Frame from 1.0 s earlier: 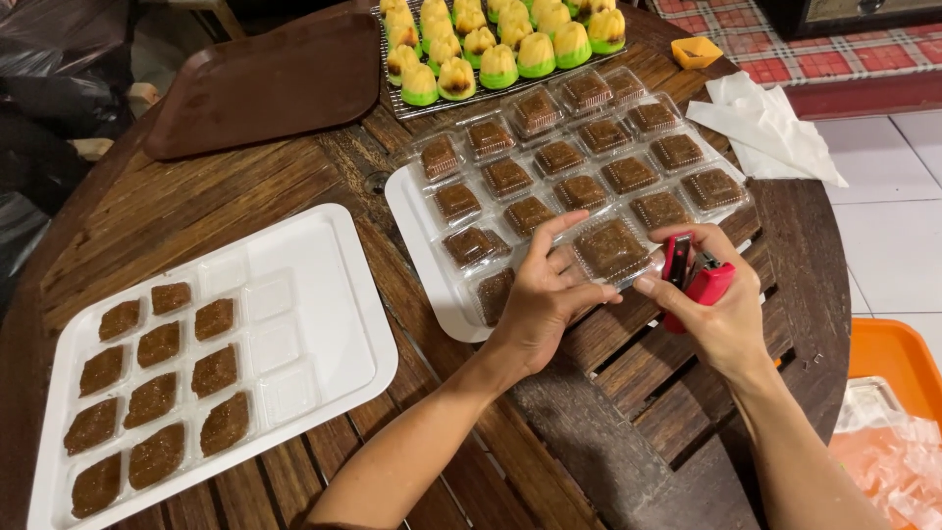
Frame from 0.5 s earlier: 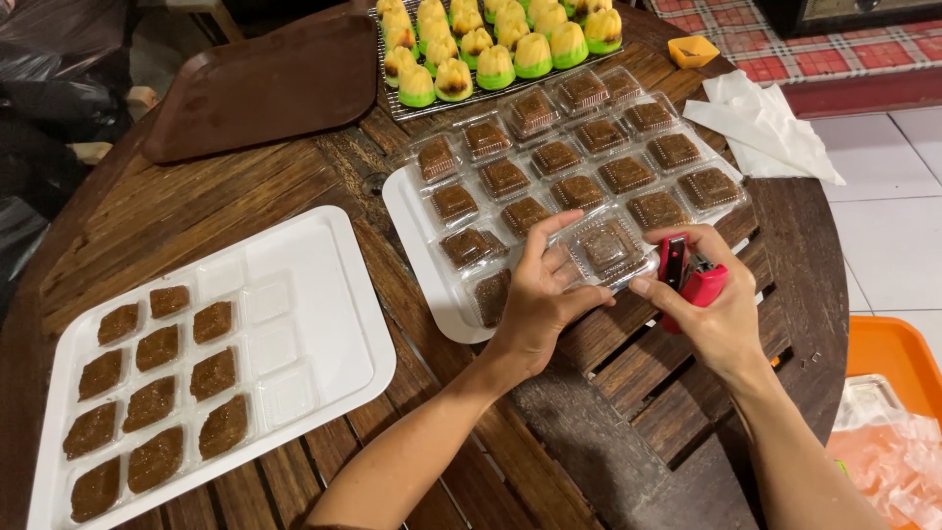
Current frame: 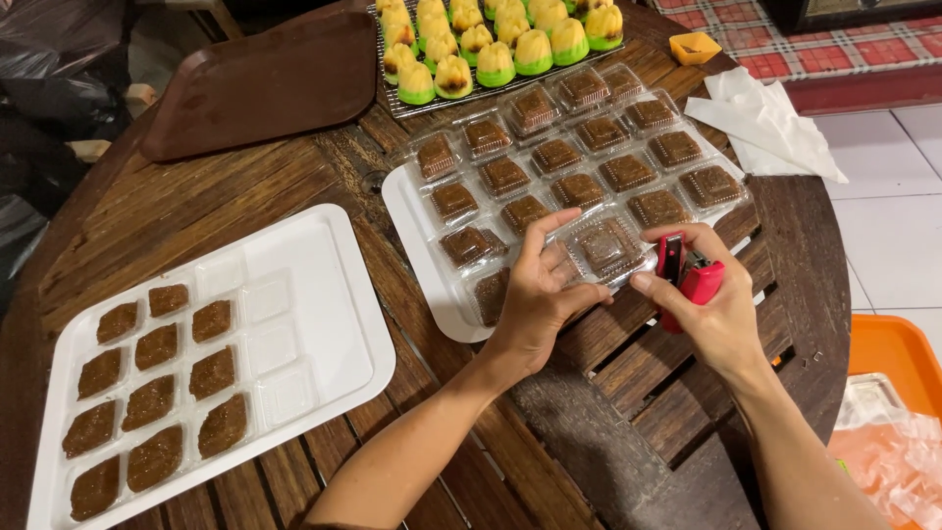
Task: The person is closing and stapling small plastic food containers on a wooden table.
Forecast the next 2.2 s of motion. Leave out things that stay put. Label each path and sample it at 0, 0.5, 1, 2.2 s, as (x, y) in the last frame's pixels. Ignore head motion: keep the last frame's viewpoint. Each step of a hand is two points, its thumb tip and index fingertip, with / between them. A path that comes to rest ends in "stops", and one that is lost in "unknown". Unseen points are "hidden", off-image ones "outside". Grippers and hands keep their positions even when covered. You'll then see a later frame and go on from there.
red stapler: (687, 281) (659, 298) (645, 316) (641, 322)
right hand: (629, 276)/(648, 231) (624, 290)/(618, 273) (657, 264)/(610, 296) (627, 266)/(620, 301)

